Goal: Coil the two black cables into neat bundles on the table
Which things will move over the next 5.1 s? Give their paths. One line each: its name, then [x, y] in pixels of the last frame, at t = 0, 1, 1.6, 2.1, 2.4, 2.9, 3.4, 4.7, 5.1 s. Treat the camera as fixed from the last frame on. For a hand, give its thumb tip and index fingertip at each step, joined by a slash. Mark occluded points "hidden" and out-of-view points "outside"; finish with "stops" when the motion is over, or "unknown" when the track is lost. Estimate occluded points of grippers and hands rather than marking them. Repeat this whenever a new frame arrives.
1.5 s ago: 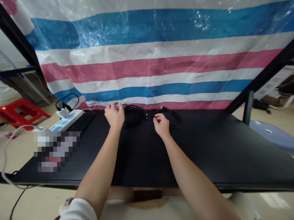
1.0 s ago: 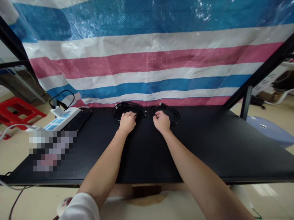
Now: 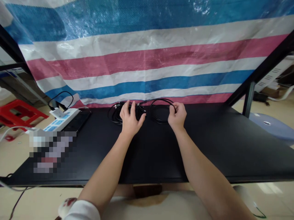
black cable: [163, 109] [124, 113] [121, 114] [140, 112] [143, 109] [138, 109] [143, 112] [137, 113] [125, 112]
left hand: [142, 113]/[135, 103] [86, 117]/[93, 120] [90, 113]/[97, 117] [99, 106]/[104, 110] [95, 110]/[98, 114] [111, 104]/[113, 112] [124, 107]/[126, 112] [137, 113]/[135, 120] [126, 109]/[118, 116]
right hand: [170, 105]/[170, 106] [147, 128]/[144, 119] [155, 118]/[152, 111] [176, 105]/[177, 109] [198, 103]/[191, 110] [159, 109]/[163, 113] [154, 114]/[163, 116] [151, 112]/[159, 119] [141, 115]/[143, 119]

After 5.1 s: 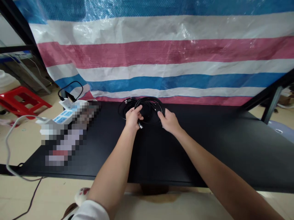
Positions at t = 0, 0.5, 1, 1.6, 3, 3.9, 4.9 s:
black cable: [150, 108] [137, 105] [138, 107] [139, 106] [140, 106] [161, 112] [163, 113]
bundle of coiled black cables: [135, 109] [135, 109] [135, 109] [135, 109] [136, 108] [159, 113] [163, 115]
left hand: [143, 104]/[135, 111] [126, 107]/[123, 103] [108, 114]/[92, 115] [109, 114]/[94, 115] [146, 114]/[145, 112] [169, 132]/[165, 115] [154, 110]/[141, 104]
right hand: [157, 112]/[159, 116] [147, 104]/[148, 108] [150, 107]/[152, 106] [151, 105]/[152, 106] [183, 110]/[183, 111] [174, 113]/[172, 111] [177, 108]/[176, 112]

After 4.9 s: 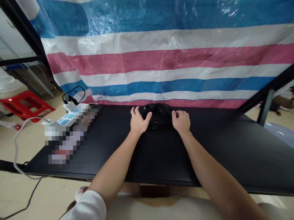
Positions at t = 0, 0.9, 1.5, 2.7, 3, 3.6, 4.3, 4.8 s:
black cable: [159, 116] [157, 114] [159, 107] [148, 106] [148, 105] [158, 104] [150, 105] [149, 105]
left hand: [150, 113]/[139, 107] [147, 113]/[140, 110] [141, 113]/[141, 109] [119, 106]/[122, 108] [123, 106]/[124, 108] [117, 106]/[119, 107] [122, 105]/[124, 107] [122, 102]/[124, 107]

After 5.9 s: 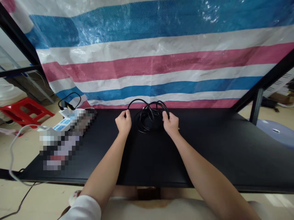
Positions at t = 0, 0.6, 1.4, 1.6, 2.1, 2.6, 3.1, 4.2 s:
black cable: [149, 109] [156, 110] [150, 113] [147, 113] [119, 119] stops
bundle of coiled black cables: [152, 120] [152, 120] [152, 120] [152, 120] [152, 121] [161, 119] stops
left hand: [127, 110]/[130, 114] [138, 113]/[139, 115] [139, 105]/[138, 115] [134, 103]/[136, 112] [105, 116]/[106, 116] [109, 111]/[107, 113] [132, 121]/[130, 118] [140, 119]/[140, 118]
right hand: [163, 110]/[165, 120] [163, 112]/[170, 118] [154, 114]/[157, 117] [153, 117]/[153, 116] [146, 135]/[151, 129] [155, 135]/[160, 129] [169, 116]/[171, 115] [179, 109]/[180, 112]

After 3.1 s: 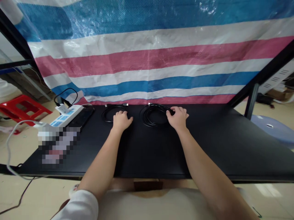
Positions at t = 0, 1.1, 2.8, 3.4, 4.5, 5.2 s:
black cable: [157, 114] [156, 113] [142, 102] [152, 101] [150, 104] [151, 105]
left hand: [129, 117]/[127, 114] [137, 115]/[137, 113] [91, 78]/[97, 81] [122, 99]/[115, 98] [123, 102]/[125, 106] [132, 103]/[130, 115]
right hand: [166, 111]/[168, 110] [176, 104]/[177, 107] [177, 105]/[184, 109] [166, 111]/[173, 108] [173, 103]/[172, 106] [169, 100]/[168, 109]

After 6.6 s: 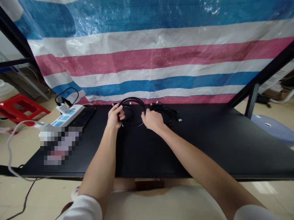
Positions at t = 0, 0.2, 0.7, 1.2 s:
black cable: [132, 109] [123, 110] [120, 112] [121, 113]
left hand: [125, 105]/[119, 108] [117, 111]/[112, 105] [130, 119]/[131, 116] [130, 119]/[131, 116]
right hand: [140, 113]/[143, 115] [132, 110]/[132, 113] [133, 108]/[135, 107] [173, 113]/[173, 112]

